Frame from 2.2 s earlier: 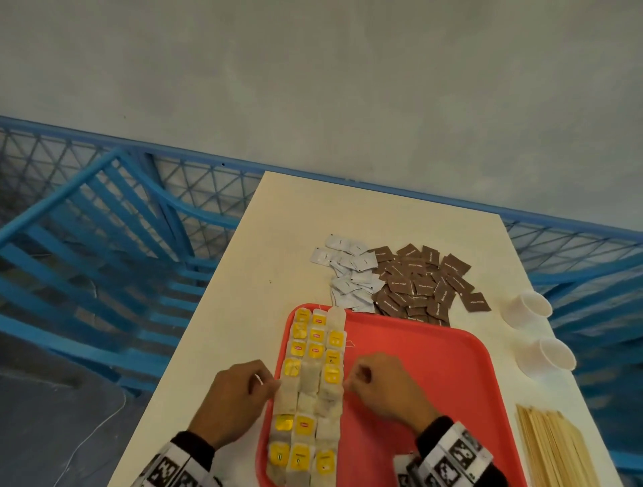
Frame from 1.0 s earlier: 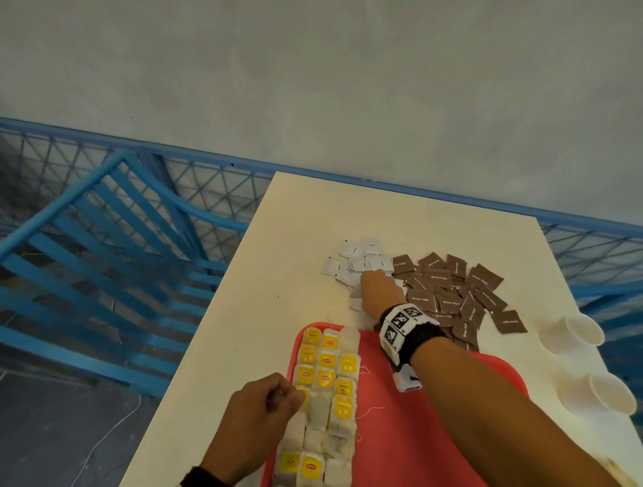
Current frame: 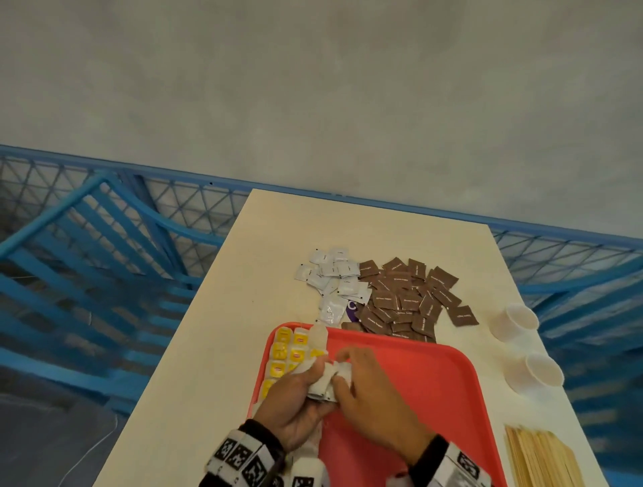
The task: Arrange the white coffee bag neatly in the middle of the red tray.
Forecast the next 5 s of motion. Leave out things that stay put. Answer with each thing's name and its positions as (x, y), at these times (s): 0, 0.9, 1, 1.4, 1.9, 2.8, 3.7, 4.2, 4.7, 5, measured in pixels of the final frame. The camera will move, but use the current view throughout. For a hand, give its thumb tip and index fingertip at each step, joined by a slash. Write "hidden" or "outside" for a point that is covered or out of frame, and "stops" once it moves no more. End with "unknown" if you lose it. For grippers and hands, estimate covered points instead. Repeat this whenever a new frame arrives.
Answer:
white coffee sachet: hidden hidden hidden hidden (362, 440) (358, 462) (337, 355) stops
white coffee sachet: hidden hidden hidden hidden hidden hidden hidden hidden (352, 462) outside
small bunch of white coffee sachets: (327, 381) (245, 392) (237, 395) (234, 400) (322, 469) outside (261, 449) (271, 440) outside outside
left hand: (327, 365)/(341, 363) (265, 381)/(275, 380) (256, 384)/(268, 381) (258, 388)/(264, 372) (331, 407)/(347, 428) (343, 485)/(345, 451) (273, 446)/(270, 431) (282, 438)/(282, 416) (350, 471)/(334, 468) outside
right hand: (334, 379)/(329, 360) (322, 320)/(334, 286) (324, 320)/(337, 292) (324, 309)/(337, 296) (350, 450)/(351, 430) (365, 468)/(365, 471) (343, 353)/(353, 363) (347, 353)/(352, 358) (356, 422)/(359, 444) (344, 425)/(354, 467)

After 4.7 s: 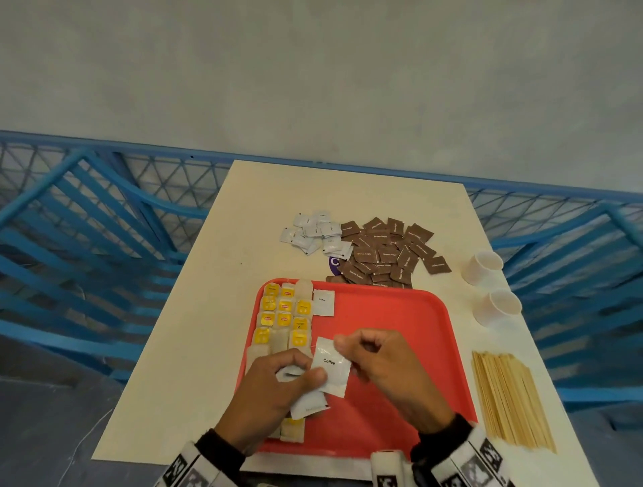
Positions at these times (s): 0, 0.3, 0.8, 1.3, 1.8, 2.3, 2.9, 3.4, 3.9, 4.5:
white coffee sachet: (332, 367) (338, 384) (341, 324) (346, 308) stops
white coffee sachet: hidden hidden hidden hidden hidden (311, 370) (331, 381) (330, 331) (322, 330) (321, 328)
small bunch of white coffee sachets: (302, 394) (308, 407) (291, 398) (269, 406) (275, 402) (287, 357) (303, 395) (268, 393) (258, 395) (312, 360)
left hand: (329, 371)/(318, 378) (338, 387)/(320, 401) (314, 378)/(303, 391) (288, 387)/(280, 399) (293, 383)/(285, 395) (312, 356)/(306, 332) (325, 381)/(316, 400) (283, 375)/(286, 387) (273, 378)/(276, 387) (333, 360)/(328, 333)
right hand: (334, 338)/(337, 356) (324, 340)/(333, 371) (347, 326)/(350, 336) (349, 311)/(353, 305) (339, 313)/(338, 300) (310, 369)/(330, 393) (334, 360)/(333, 381) (333, 333)/(337, 342) (324, 335)/(339, 335) (330, 360)/(338, 365)

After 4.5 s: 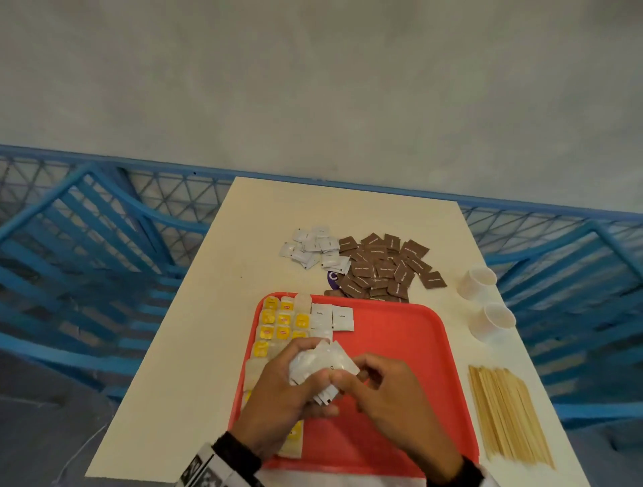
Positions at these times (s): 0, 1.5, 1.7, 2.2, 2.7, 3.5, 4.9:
white coffee sachet: (338, 363) (354, 345) (349, 347) (343, 345) stops
white coffee sachet: hidden (314, 377) (294, 382) (297, 380) (296, 373) (338, 400) (319, 379)
small bunch of white coffee sachets: (313, 372) (302, 413) (280, 420) (281, 419) (283, 411) (318, 449) (266, 444)
left hand: (333, 371)/(329, 344) (315, 385)/(315, 397) (293, 389)/(287, 411) (295, 389)/(289, 409) (296, 380)/(291, 401) (336, 416)/(336, 435) (282, 407)/(285, 426)
right hand: (331, 371)/(339, 377) (357, 345)/(360, 358) (352, 346)/(359, 354) (345, 345)/(357, 346) (370, 337)/(372, 338) (340, 396)/(343, 405) (317, 385)/(337, 376)

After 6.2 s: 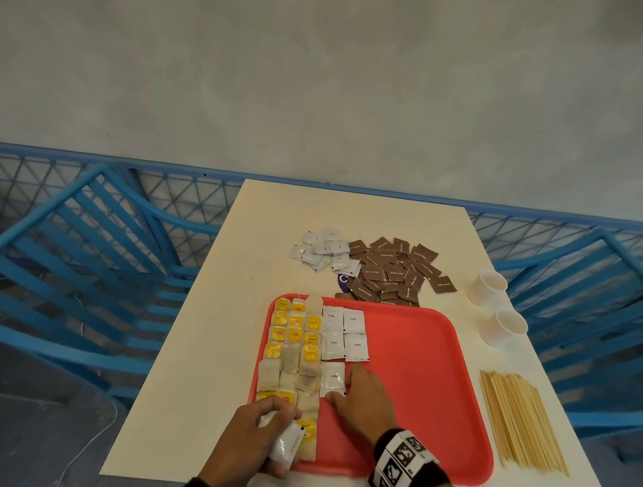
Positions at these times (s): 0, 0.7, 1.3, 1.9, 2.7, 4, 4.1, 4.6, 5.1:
white coffee sachet: hidden hidden hidden hidden hidden (320, 380) (334, 378) (355, 393) (343, 387)
small bunch of white coffee sachets: (285, 441) (282, 437) (307, 402) (327, 367) (290, 386) hidden hidden hidden hidden
left hand: (298, 405)/(303, 421) (294, 404)/(298, 420) (315, 375)/(319, 387) (351, 357)/(346, 370) (302, 364)/(304, 378) (321, 357)/(324, 368) (332, 351)/(334, 360) (341, 364)/(338, 376) (335, 366)/(337, 379)
right hand: (328, 391)/(346, 379) (329, 383)/(325, 367) (381, 351)/(397, 381) (371, 368)/(374, 384) (374, 380)/(373, 385) (355, 359)/(359, 373) (341, 370)/(345, 386) (356, 371)/(358, 392) (345, 374)/(352, 386)

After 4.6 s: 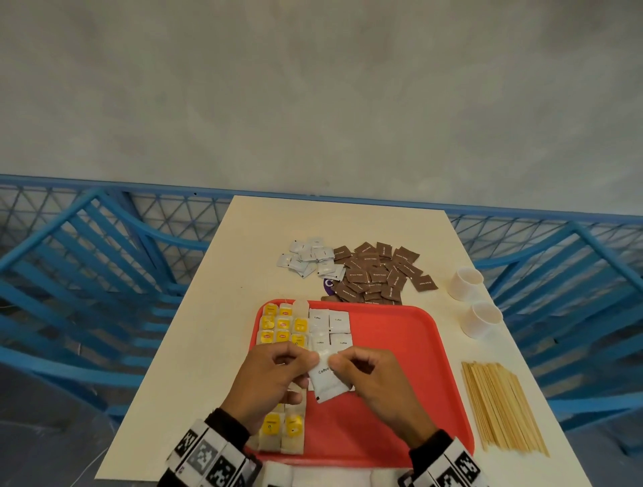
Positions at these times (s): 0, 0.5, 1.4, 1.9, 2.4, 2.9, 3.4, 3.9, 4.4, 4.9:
white coffee sachet: (328, 377) (320, 375) (320, 410) stops
large bunch of white coffee sachets: (305, 257) (305, 257) (305, 257) (305, 257) (305, 257) (294, 268) (295, 279) (297, 274) (280, 256) (287, 254)
left hand: (317, 354)/(315, 365) (313, 357)/(315, 369) (290, 382)/(288, 394) (279, 335)/(273, 349) (277, 284)/(270, 294) (275, 272)/(265, 274) (283, 304)/(279, 274) (289, 279)/(276, 271) (266, 258)/(262, 265) (261, 278)/(258, 271)
right hand: (330, 359)/(333, 378) (322, 364)/(330, 376) (318, 426)/(325, 398) (325, 364)/(337, 363) (321, 257)/(327, 260) (299, 273)/(292, 260) (293, 287)/(310, 264) (307, 271)/(315, 266) (289, 255)/(295, 256) (293, 252)/(301, 254)

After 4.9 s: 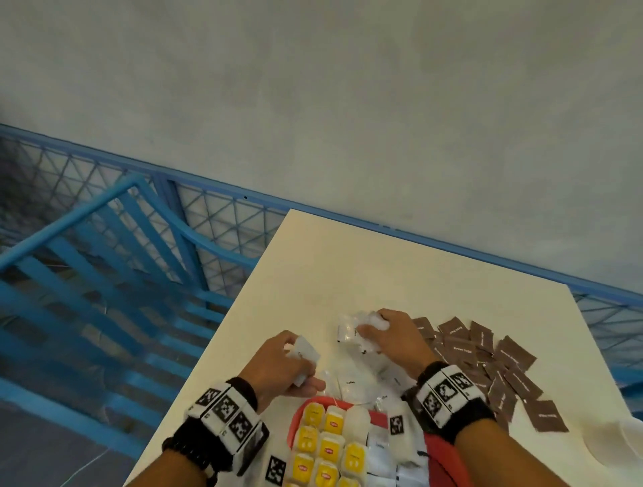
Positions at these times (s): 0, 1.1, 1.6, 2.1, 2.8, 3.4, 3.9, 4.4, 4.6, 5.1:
large bunch of white coffee sachets: (354, 334) outside outside outside outside outside outside outside outside outside
left hand: (311, 369)/(307, 353) outside outside outside outside outside outside outside outside outside
right hand: (362, 328)/(374, 336) outside outside outside outside outside outside outside outside outside

